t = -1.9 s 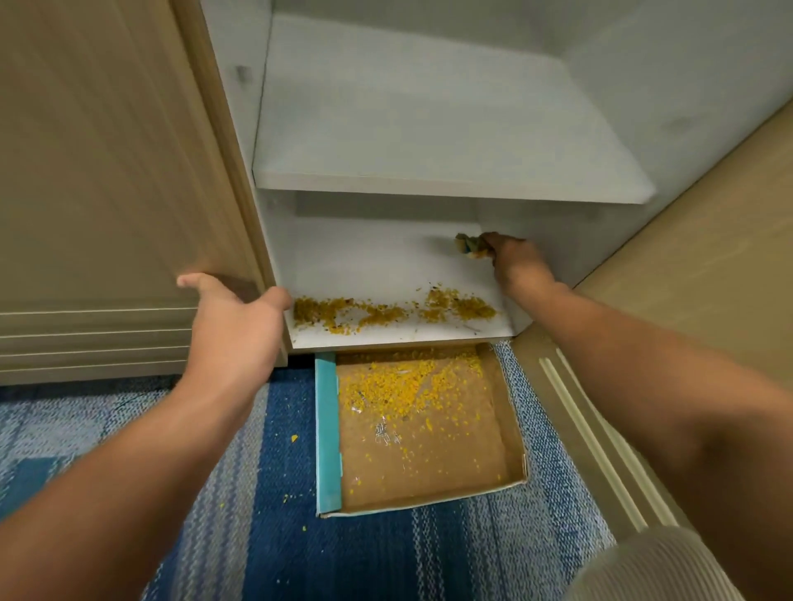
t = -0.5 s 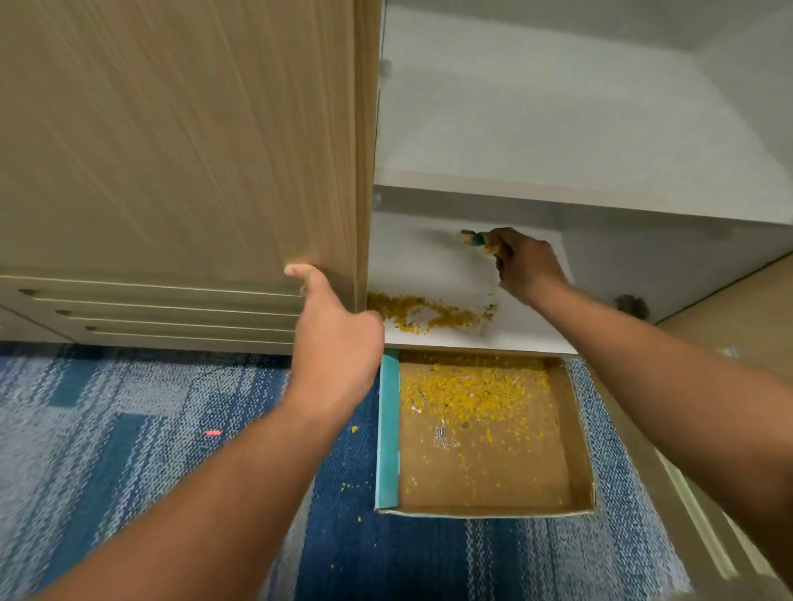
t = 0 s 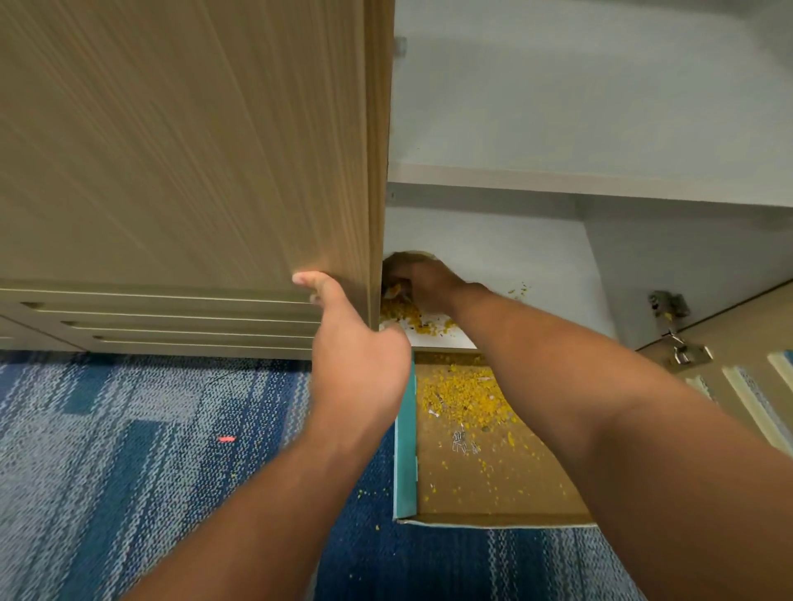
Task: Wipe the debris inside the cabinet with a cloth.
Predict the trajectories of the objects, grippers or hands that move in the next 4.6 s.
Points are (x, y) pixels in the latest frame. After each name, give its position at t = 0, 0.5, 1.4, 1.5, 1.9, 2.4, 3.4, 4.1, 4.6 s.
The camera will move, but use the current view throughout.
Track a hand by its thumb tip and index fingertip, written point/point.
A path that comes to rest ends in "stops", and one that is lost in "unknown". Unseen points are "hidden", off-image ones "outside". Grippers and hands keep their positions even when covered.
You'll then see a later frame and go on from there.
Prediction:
olive-brown cloth: (399, 275) (407, 283) (504, 359) (501, 352) (400, 284) (448, 331) (517, 297) (536, 255) (416, 282)
yellow crumb debris: (415, 320) (426, 328) (489, 399) stops
right hand: (400, 291)/(393, 284) (394, 306)/(392, 311) (524, 371)/(500, 373) (522, 349)/(498, 344) (398, 304)/(390, 285) (462, 364)/(436, 354) (536, 313)/(522, 299) (572, 278)/(548, 256) (396, 310)/(390, 306)

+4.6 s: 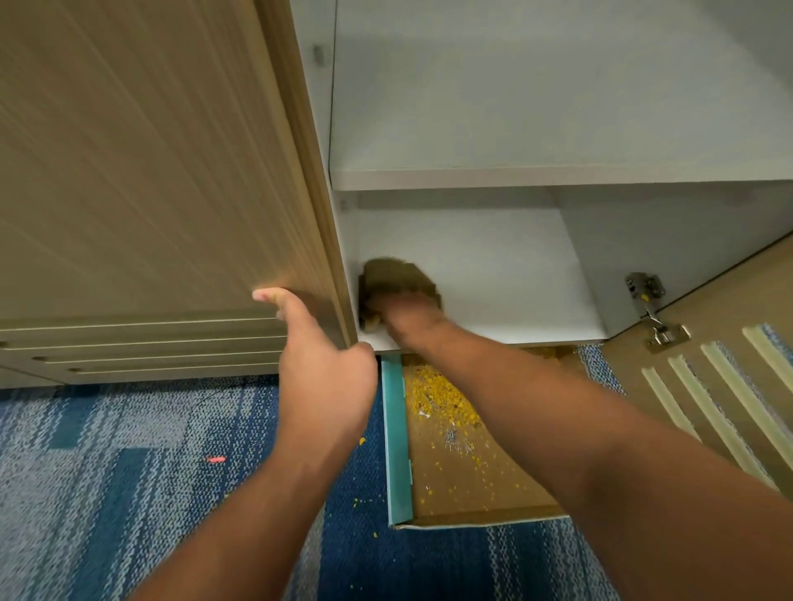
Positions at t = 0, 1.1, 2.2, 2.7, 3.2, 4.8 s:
olive-brown cloth: (394, 285) (488, 275) (566, 307) (504, 267) (423, 313) hidden
left hand: (352, 351)/(272, 275) (354, 350)/(271, 278) (355, 347)/(254, 270) (339, 352)/(256, 273) (349, 355)/(261, 276) unknown
right hand: (376, 315)/(370, 311) (521, 280)/(489, 261) (580, 343)/(563, 327) (523, 284)/(505, 265) (449, 314)/(426, 301) unknown

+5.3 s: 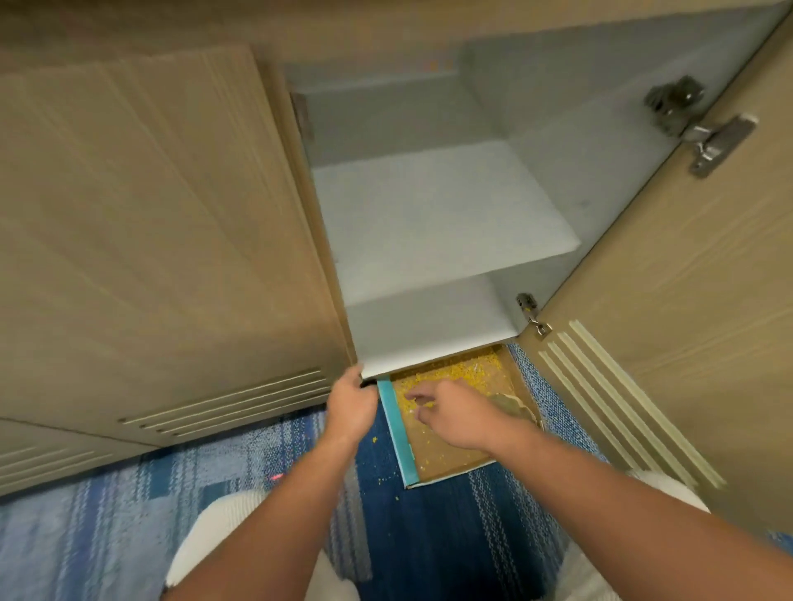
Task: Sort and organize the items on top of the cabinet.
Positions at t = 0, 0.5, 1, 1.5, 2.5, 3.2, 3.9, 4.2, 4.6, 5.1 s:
left hand: (371, 393)/(362, 364) (147, 337)/(215, 246) unknown
right hand: (418, 413)/(407, 397) (292, 277)/(243, 259) unknown

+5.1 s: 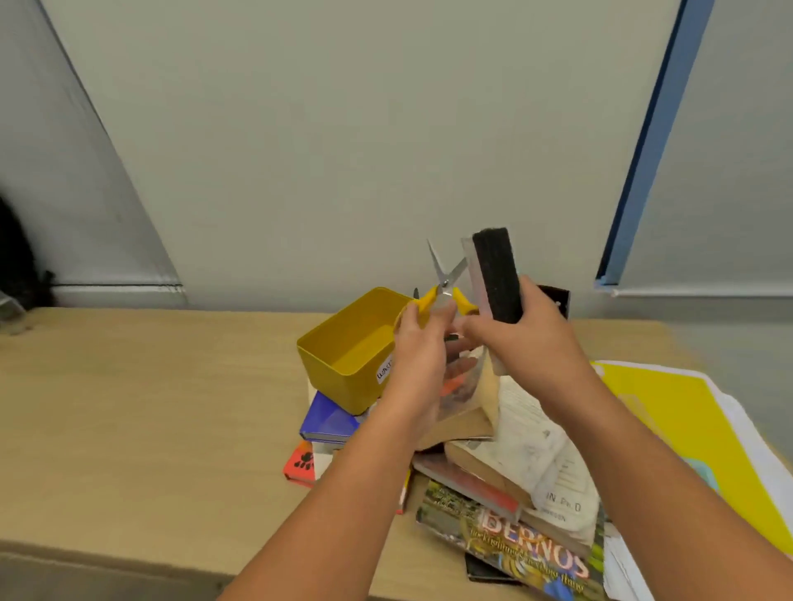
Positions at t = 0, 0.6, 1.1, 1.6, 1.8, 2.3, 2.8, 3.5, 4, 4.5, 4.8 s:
whiteboard eraser: (494, 278) (401, 313) (387, 326) (241, 407) stops
yellow-handled scissors: (445, 290) (320, 294) (355, 349) (224, 409) stops
yellow plastic basket: (353, 347) (353, 347) (353, 347) (365, 347) (327, 336) (229, 398) stops
blue hardcover book: (335, 419) (335, 419) (335, 419) (335, 419) (335, 419) (335, 419) (352, 387) (325, 375) (319, 362) (340, 356) (340, 356)
paperback with orange circle on cover: (465, 403) (465, 403) (465, 403) (465, 403) (465, 403) (465, 403) (465, 403) (440, 393) (400, 391) stops
thick white paperback: (514, 440) (514, 440) (514, 440) (514, 440) (514, 440) (514, 440) (514, 440) (514, 440) (514, 440) (514, 440) (517, 422)
left hand: (451, 299)/(449, 295) (323, 276)/(313, 274) (346, 327)/(339, 319) (310, 342)/(319, 339) (267, 337)/(283, 337) (179, 420)/(188, 419) (357, 447)/(327, 388) (358, 449)/(345, 400) (339, 434)/(325, 380) (395, 407)/(406, 366) (510, 420)/(478, 418)
right hand: (454, 320)/(477, 301) (333, 328)/(349, 311) (379, 301)/(400, 310) (366, 344)/(388, 340) (356, 334)/(368, 333) (368, 387)/(384, 368) (375, 369)/(403, 353) (446, 390)/(453, 369) (398, 418)/(409, 408) (426, 369)/(417, 356) (541, 412)/(572, 393)

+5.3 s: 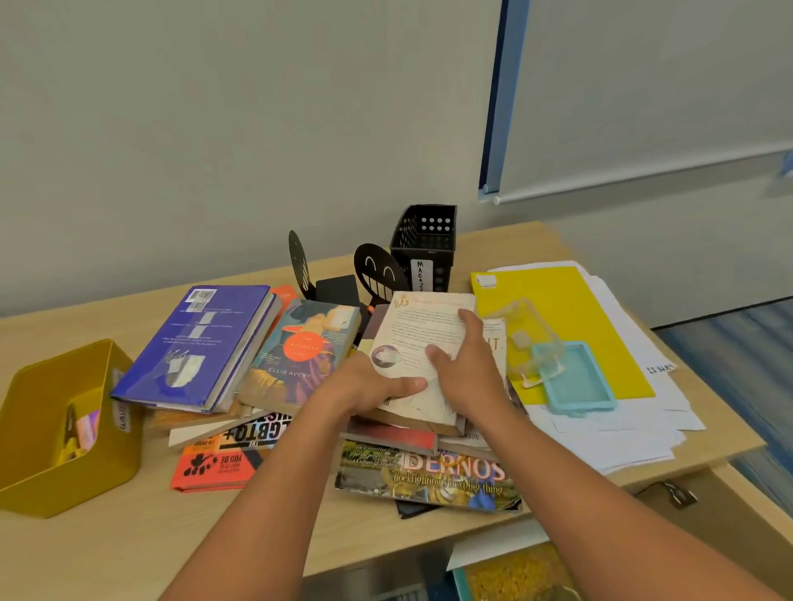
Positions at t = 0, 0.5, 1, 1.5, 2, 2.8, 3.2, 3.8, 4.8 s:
thick white paperback: (419, 353) (331, 308) (183, 333) (187, 384) stops
maroon and yellow book: (394, 432) (394, 432) (395, 367) (396, 374) (295, 336) (147, 376) stops
white Resilient book: (491, 353) (491, 353) (491, 353) (491, 353) (491, 353) (454, 383) (464, 382) (222, 241) (124, 383)
colourful Bernos magazine: (431, 475) (431, 475) (431, 475) (431, 475) (431, 475) (431, 475) (431, 475) (425, 402) (438, 400)
left hand: (424, 384)/(407, 370) (327, 338)/(297, 313) (182, 344)/(130, 357) (369, 412)/(330, 415) (237, 370)/(230, 361) (326, 383)/(328, 369) (470, 400)/(404, 387) (207, 262)/(164, 252) (391, 405)/(377, 390)
right hand: (432, 342)/(463, 307) (391, 297)/(406, 261) (368, 382)/(358, 371) (412, 378)/(448, 342) (375, 352)/(371, 329) (465, 382)/(489, 343) (467, 387)/(508, 358) (394, 402)/(400, 373) (450, 382)/(490, 356)

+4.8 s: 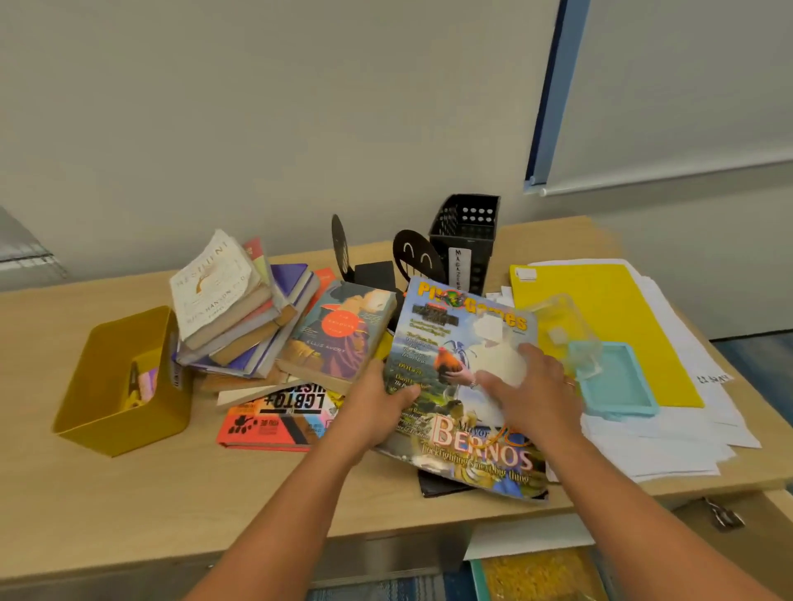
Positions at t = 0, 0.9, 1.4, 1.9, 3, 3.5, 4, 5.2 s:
colourful Bernos magazine: (465, 387) (208, 285) (160, 298) (120, 307) hidden hidden (126, 295) (126, 295)
black patterned paperback: hidden (444, 383) (424, 386) (419, 384) (448, 388) stops
clear plastic container: (564, 337) (564, 337) (564, 337) (564, 337) (564, 337) (561, 341) (434, 346) (396, 375)
light blue plastic lid: (613, 379) (613, 379) (613, 379) hidden (595, 354) (604, 379) (591, 361) (501, 387)
left hand: (418, 385)/(405, 371) (171, 314)/(160, 327) (151, 319)/(157, 314) (138, 323)/(136, 326) (484, 348)/(494, 335) (540, 367)/(553, 362) (408, 390)/(421, 379) (427, 435)/(382, 378)
right hand: (478, 370)/(522, 348) (446, 388)/(503, 341) (423, 391)/(457, 361) (421, 390)/(455, 363) (596, 358)/(587, 344) (612, 381)/(650, 359) (566, 383)/(607, 342) (467, 330)/(442, 301)

